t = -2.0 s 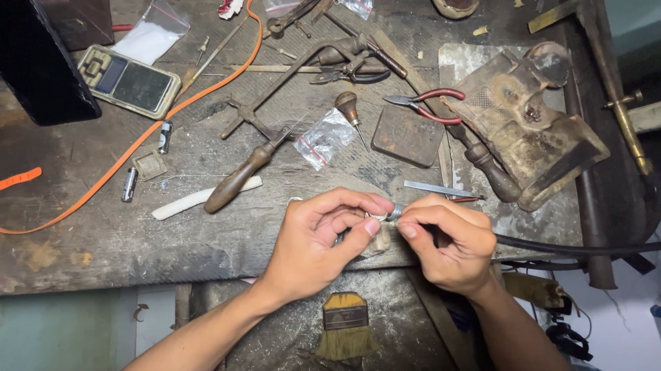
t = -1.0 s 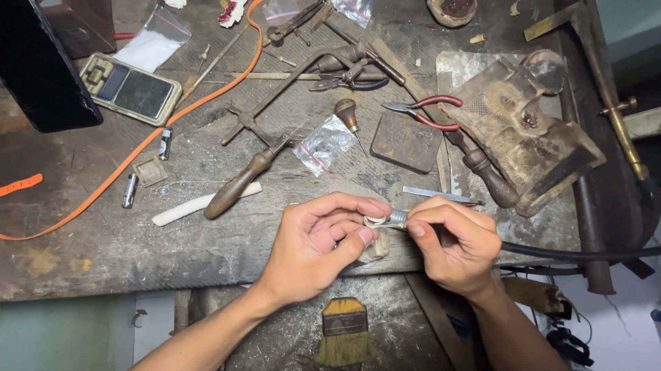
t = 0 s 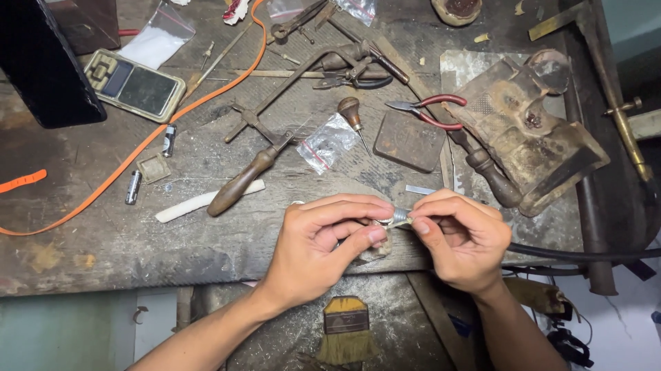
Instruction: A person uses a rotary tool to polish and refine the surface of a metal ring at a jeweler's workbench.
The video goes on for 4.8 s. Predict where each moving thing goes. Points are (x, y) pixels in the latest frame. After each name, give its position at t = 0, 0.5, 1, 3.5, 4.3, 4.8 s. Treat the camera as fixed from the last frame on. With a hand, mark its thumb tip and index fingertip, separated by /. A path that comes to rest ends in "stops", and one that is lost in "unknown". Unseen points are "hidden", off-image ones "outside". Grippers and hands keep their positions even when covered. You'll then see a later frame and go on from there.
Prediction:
rotary tool handpiece: (403, 216) (406, 221) (410, 229) (424, 244) (389, 205) (384, 213)
silver ring: (382, 222) (374, 218) (278, 221) hidden (271, 222) (271, 222)
thin metal burr bit: hidden hidden (373, 228) (255, 223) stops
left hand: (384, 234)/(391, 218) (373, 235)/(376, 218) (277, 241)/(280, 228) (338, 250)/(348, 225) (363, 195)/(366, 193) (375, 220)/(374, 208)
right hand: (416, 216)/(414, 218) (423, 214)/(421, 218) (409, 212)/(403, 218) outside (408, 201)/(390, 192) (401, 206)/(411, 194)

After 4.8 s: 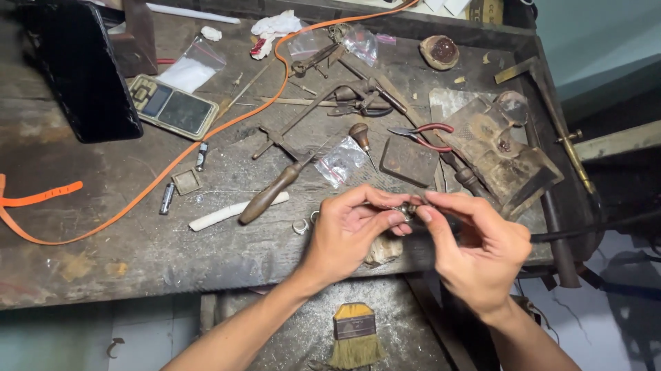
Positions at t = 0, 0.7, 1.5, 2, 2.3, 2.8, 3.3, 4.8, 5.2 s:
rotary tool handpiece: (412, 211) (415, 216) (399, 205) (426, 215) (430, 222) (447, 237) (444, 241) (412, 227) (412, 229)
tapered polishing bit: hidden hidden hidden hidden hidden (379, 211) (385, 220) (377, 223) (385, 226)
left hand: (401, 220)/(398, 210) (400, 220)/(394, 222) (377, 192)/(372, 197) (323, 194)/(324, 178) (327, 229)/(335, 222) (391, 220)/(385, 209) (392, 223)/(386, 218) (388, 228)/(374, 236) (394, 232)/(380, 242)
right hand: (424, 206)/(432, 196) (421, 224)/(429, 215) (410, 208)/(389, 184) (418, 212)/(408, 199) (422, 220)/(415, 204) (423, 234)/(430, 208) (421, 239)/(430, 208) (435, 222)/(411, 225) (415, 266)/(413, 224)

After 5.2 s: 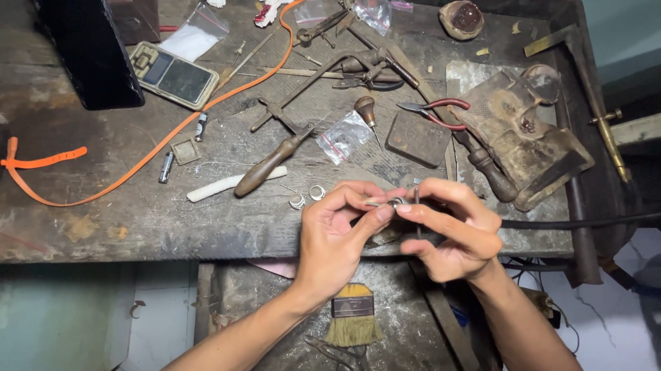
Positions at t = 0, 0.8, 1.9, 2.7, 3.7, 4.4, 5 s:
rotary tool handpiece: (403, 207) (389, 205) (393, 199) (417, 188) (433, 201) (428, 203) (428, 203)
silver ring: (296, 201) (296, 201) hidden (304, 189) (398, 189) stops
T-shaped chuck key: (417, 209) hidden hidden (400, 162) stops
tapered polishing bit: (376, 203) (368, 204) (324, 192) hidden (410, 193) (405, 194) (405, 195)
left hand: (386, 210)/(369, 219) (383, 219)/(366, 218) (351, 187)/(349, 187) (319, 197)/(323, 168) (397, 196)/(403, 189) stops
right hand: (404, 246)/(406, 203) (416, 221)/(401, 199) (425, 173)/(423, 158) (421, 196)/(422, 176) (438, 206)/(439, 191) (434, 208)/(435, 193) (434, 208)/(434, 194)

